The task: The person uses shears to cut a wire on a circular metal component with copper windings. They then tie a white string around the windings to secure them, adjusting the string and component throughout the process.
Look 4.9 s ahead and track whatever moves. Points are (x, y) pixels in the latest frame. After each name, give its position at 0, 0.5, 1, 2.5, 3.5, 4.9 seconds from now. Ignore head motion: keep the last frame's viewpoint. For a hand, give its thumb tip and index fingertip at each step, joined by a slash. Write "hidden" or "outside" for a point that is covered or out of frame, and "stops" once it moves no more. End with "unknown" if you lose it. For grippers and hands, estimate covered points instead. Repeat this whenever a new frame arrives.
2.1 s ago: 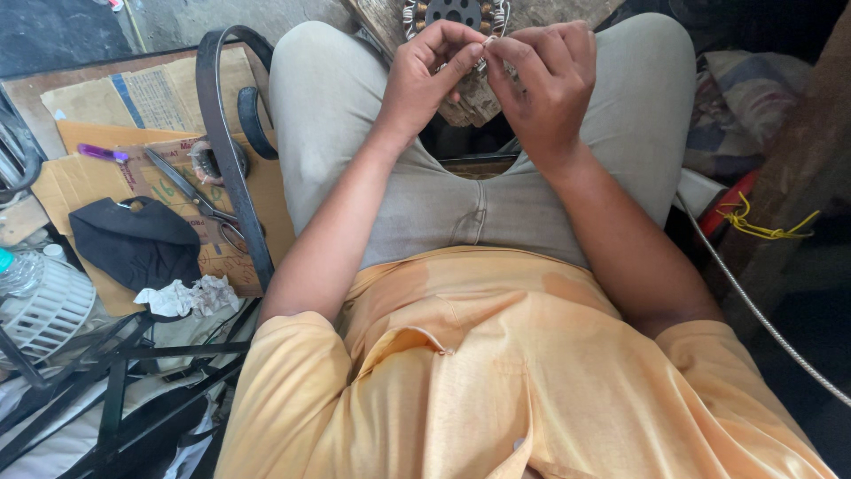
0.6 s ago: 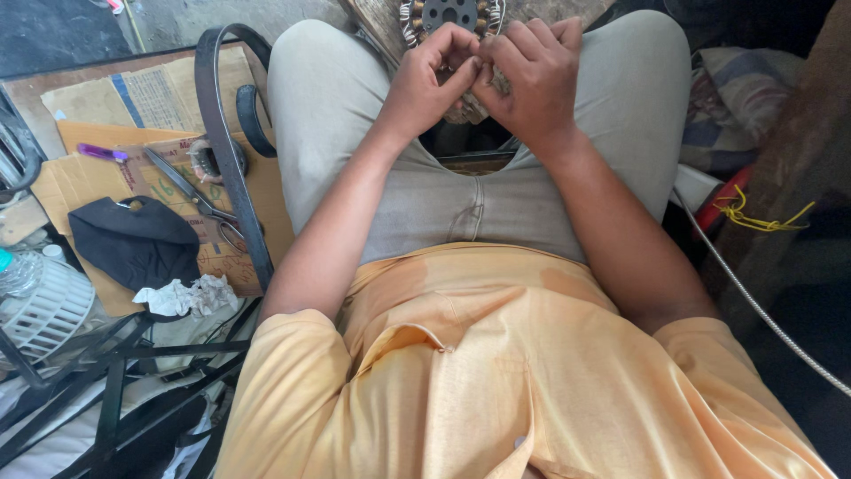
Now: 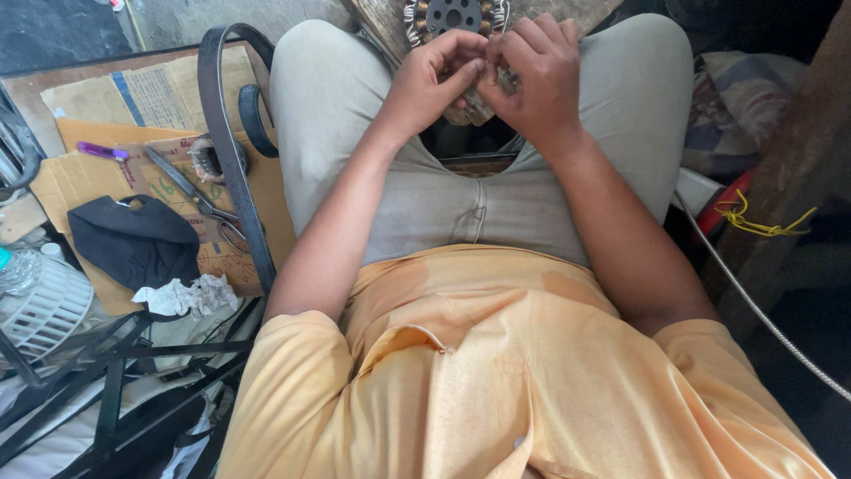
left hand: (481, 65)/(490, 46) (481, 62)/(489, 53) (468, 45)/(477, 45) (464, 46)/(462, 22) (467, 44)/(457, 29) (473, 53)/(453, 25)
right hand: (489, 67)/(498, 61) (493, 59)/(497, 50) (491, 51)/(506, 33) (494, 56)/(491, 39) (492, 54)/(491, 46) (478, 60)/(478, 51)

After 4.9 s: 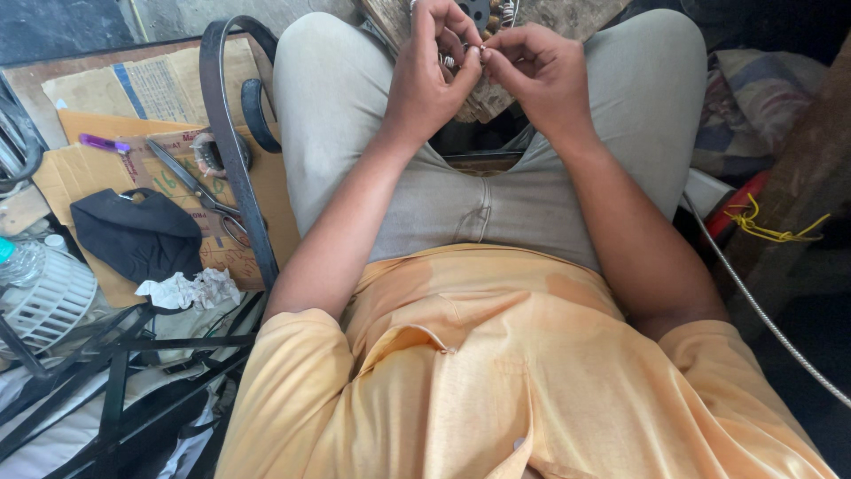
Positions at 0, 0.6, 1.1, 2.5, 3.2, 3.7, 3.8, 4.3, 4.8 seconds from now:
short white string scrap: (481, 49) (476, 59) (476, 53) (483, 43) (488, 43) (458, 103) (381, 87) (195, 382) hidden
left hand: (481, 49)/(461, 19) (480, 57)/(454, 29) (473, 47)/(434, 24) (470, 35)/(463, 36) (469, 36)/(469, 40) (446, 116)/(446, 115) (374, 107)/(379, 102) outside outside
right hand: (486, 55)/(486, 46) (486, 61)/(486, 54) (485, 60)/(483, 52) (500, 43)/(507, 35) (546, 9)/outside (539, 4)/outside (530, 5)/outside outside (531, 2)/outside

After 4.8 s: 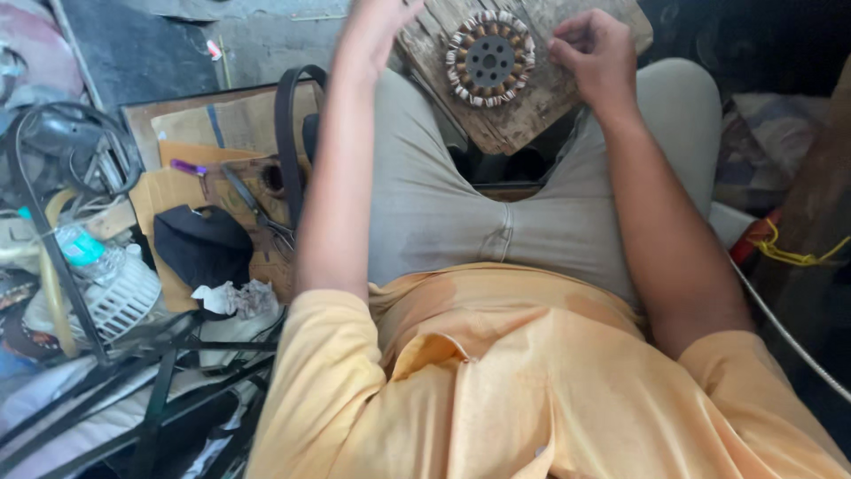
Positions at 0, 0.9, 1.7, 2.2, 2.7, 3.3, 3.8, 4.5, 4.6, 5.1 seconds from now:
long white string: hidden hidden hidden hidden hidden (547, 66) (529, 89) stops
left hand: outside outside outside outside outside (509, 78)/(516, 69) (516, 73)/(524, 42) (517, 74)/(509, 18) (521, 78)/(506, 13) (516, 74)/(498, 11)
right hand: (550, 44)/(560, 34) outside (681, 17)/outside (681, 16)/(684, 0) outside (557, 82)/(569, 58) (544, 96)/(546, 65) (546, 95)/(542, 60) (548, 93)/(545, 59) (562, 68)/(541, 57)

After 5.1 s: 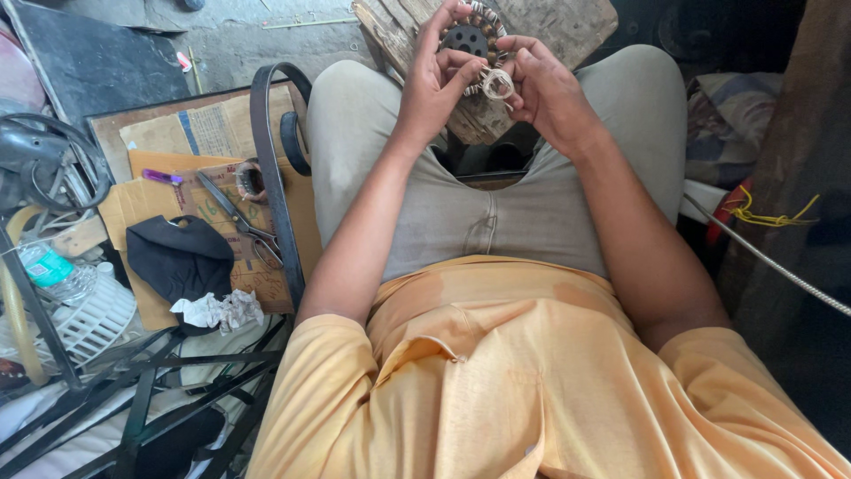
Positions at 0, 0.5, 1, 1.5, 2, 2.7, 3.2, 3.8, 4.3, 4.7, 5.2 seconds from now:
long white string: (497, 84) (489, 73) (483, 84) (481, 91) (488, 77) (489, 73) (479, 80) (483, 81) (485, 87) (482, 109) (475, 117)
left hand: (480, 66)/(454, 1) (471, 62)/outside (474, 63)/outside (476, 69)/(456, 5) (458, 55)/(452, 9) (475, 66)/(451, 4) (443, 48)/(425, 3) (464, 60)/(454, 9) (478, 73)/(467, 19) (474, 77)/(481, 27) (474, 79)/(486, 26)
right hand: (524, 55)/(503, 46) (505, 75)/(498, 43) (490, 86)/(483, 65) (487, 84)/(483, 84) (509, 70)/(496, 61) (501, 73)/(493, 55) (490, 89)/(485, 80) (488, 86)/(483, 79) (491, 90)/(488, 87) (481, 106)/(478, 105) (477, 122)/(472, 125)

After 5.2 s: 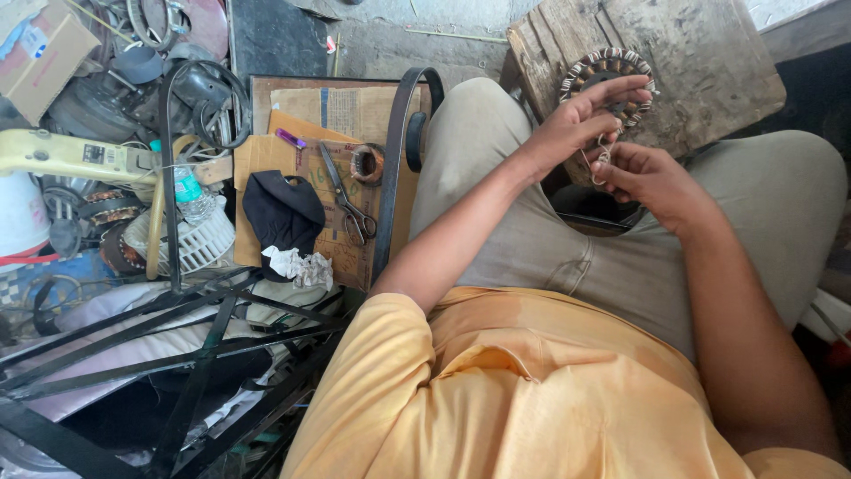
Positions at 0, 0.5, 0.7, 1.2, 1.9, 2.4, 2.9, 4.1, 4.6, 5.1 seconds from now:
long white string: (600, 161) (611, 150) (605, 148) (610, 150) (625, 130) (636, 124) (675, 116) (636, 137) (614, 113) (674, 124)
left hand: (612, 125)/(641, 80) (623, 119)/(636, 76) (619, 114)/(633, 67) (619, 115)/(635, 76) (610, 112)/(623, 71) (580, 111)/(598, 54) (583, 119)/(616, 63) (486, 126)/(495, 148) (395, 126)/(401, 147) (556, 138)/(567, 133)
right hand: (599, 166)/(592, 168) (618, 153)/(611, 149) (614, 154)/(603, 147) (621, 138)/(610, 139) (631, 132)/(634, 133) (655, 119)/(633, 121) (721, 102)/(713, 117) (823, 89)/(808, 86) outside (783, 113)/(845, 92)

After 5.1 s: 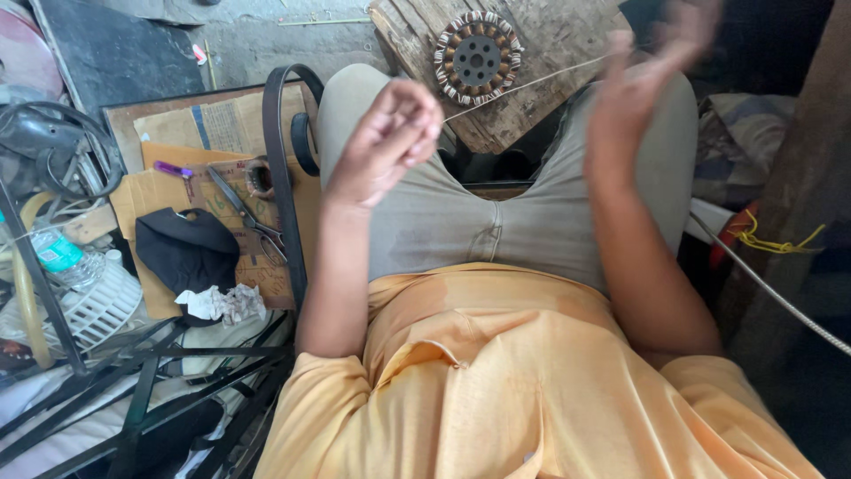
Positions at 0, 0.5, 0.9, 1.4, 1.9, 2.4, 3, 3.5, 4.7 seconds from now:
long white string: (525, 85) (521, 74) (547, 72) (575, 67) (580, 62) (580, 56) (573, 65) stops
left hand: (422, 121)/(430, 114) (437, 69)/(445, 47) (449, 71)/(452, 61) (461, 79)/(463, 69) (479, 80)/(480, 66) (486, 82)/(485, 79) (484, 92)/(484, 85) (491, 97)/(484, 91) (488, 88)/(484, 84)
right hand: (625, 50)/(672, 20) (553, 53)/(549, 78) (654, 19)/(676, 3) (490, 85)/(489, 75) (503, 68)/(501, 62) (494, 77)/(499, 73) (494, 88)/(497, 81) (498, 93)/(502, 89) (499, 95)/(505, 94)

